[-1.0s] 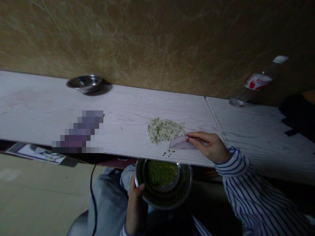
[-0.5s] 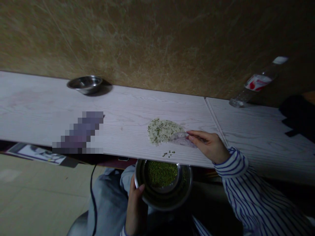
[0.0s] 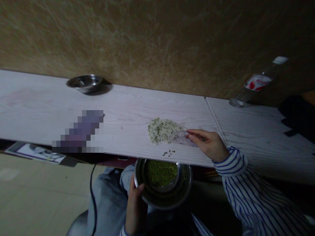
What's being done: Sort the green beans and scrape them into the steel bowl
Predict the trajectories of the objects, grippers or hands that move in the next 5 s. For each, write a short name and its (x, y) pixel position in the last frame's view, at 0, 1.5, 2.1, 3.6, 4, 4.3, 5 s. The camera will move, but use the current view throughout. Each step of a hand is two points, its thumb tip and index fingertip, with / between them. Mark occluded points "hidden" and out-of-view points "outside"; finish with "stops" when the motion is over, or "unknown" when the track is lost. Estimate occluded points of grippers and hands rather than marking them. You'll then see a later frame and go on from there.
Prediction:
clear plastic protractor: (185, 138) (183, 141) (184, 140) (181, 142) (182, 143) (179, 142) (179, 147)
right hand: (189, 136)/(184, 132) (188, 138)/(184, 134) (188, 137)/(184, 132) (188, 139)/(182, 135) (188, 139)/(183, 136) (186, 139)/(181, 135) (187, 144)/(181, 140)

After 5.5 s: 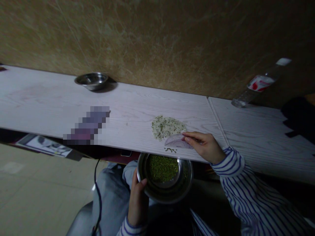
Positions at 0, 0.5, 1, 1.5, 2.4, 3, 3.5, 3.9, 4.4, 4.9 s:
clear plastic protractor: (179, 141) (176, 152) (202, 129) (191, 129) (177, 129) (174, 124) (175, 130) (183, 136) (184, 141) (189, 144)
left hand: (144, 176)/(142, 160) (148, 177)/(147, 161) (148, 175)/(147, 159) (149, 175)/(149, 159) (148, 177)/(148, 160) stops
right hand: (184, 139)/(179, 135) (182, 146)/(175, 143) (206, 129)/(208, 124) (193, 129)/(192, 123) (180, 128)/(177, 120) (176, 120)/(170, 116) (178, 127)/(170, 124) (186, 133)/(177, 129) (189, 138)/(180, 135) (194, 140)/(185, 137)

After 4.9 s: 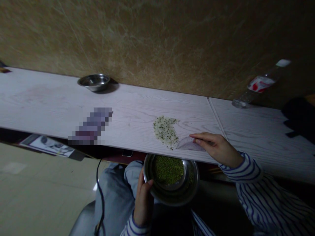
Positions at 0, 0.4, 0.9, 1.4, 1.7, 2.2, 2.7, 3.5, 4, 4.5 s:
clear plastic protractor: (190, 144) (190, 143) (186, 144) (185, 144) (182, 144) (180, 144) (180, 141) (178, 140) (176, 137) (175, 134)
right hand: (195, 141)/(187, 137) (195, 139)/(187, 135) (192, 140)/(183, 136) (190, 140)/(181, 136) (189, 141)/(180, 137) (186, 140)/(177, 137) (186, 137)/(177, 133) (183, 136)/(175, 133) (182, 134)/(175, 130) (181, 131)/(172, 127)

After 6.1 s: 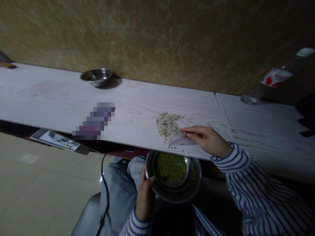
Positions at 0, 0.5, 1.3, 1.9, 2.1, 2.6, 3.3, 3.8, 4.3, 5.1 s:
clear plastic protractor: (182, 140) (178, 139) (181, 135) (181, 136) (178, 138) (178, 138) (177, 139) (184, 146) (190, 147) (177, 146)
steel bowl of green beans: (174, 175) (173, 175) (174, 175) (174, 175) (173, 175) (173, 175) (173, 176) (175, 176) (174, 175) (163, 176)
left hand: (152, 175)/(151, 158) (153, 174)/(151, 157) (152, 174)/(151, 158) (151, 175)/(151, 158) (152, 175)/(150, 158) (152, 175)/(150, 158) (151, 175)/(150, 158) (153, 175)/(152, 158) (153, 175)/(151, 158) (142, 180)/(141, 164)
right hand: (187, 134)/(178, 131) (184, 134)/(175, 131) (186, 131)/(178, 127) (184, 131)/(176, 127) (184, 132)/(175, 128) (183, 132)/(175, 128) (182, 134)/(172, 132) (193, 144)/(186, 137) (200, 150)/(195, 142) (185, 145)/(180, 139)

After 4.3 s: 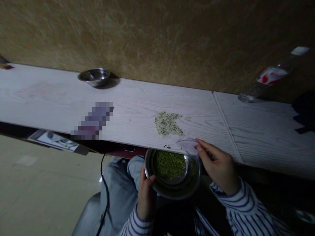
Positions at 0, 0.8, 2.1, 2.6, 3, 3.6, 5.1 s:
clear plastic protractor: (188, 146) (176, 145) (176, 125) (166, 128) (167, 124) (168, 116) (170, 114)
steel bowl of green beans: (173, 172) (162, 174) (162, 168) stops
left hand: (152, 173)/(150, 157) (142, 178)/(141, 162) (144, 167)/(143, 154) (145, 167)/(143, 154) (145, 167)/(142, 154) (146, 165)/(144, 152) (144, 167)/(142, 153)
right hand: (198, 148)/(193, 141) (183, 144)/(178, 138) (178, 123)/(172, 117) (173, 127)/(166, 124) (174, 122)/(167, 119) (174, 114)/(168, 111) (168, 112)/(162, 114)

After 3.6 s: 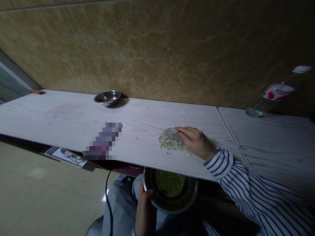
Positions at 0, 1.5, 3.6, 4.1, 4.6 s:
clear plastic protractor: (173, 134) (175, 132) (177, 155) (177, 154) (175, 151)
pile of mixed rice and green beans: (173, 140) (171, 143) (168, 144) stops
right hand: (179, 133)/(173, 130) (173, 130)/(167, 133) (188, 156)/(180, 154) (188, 155)/(180, 151) (184, 152)/(177, 149)

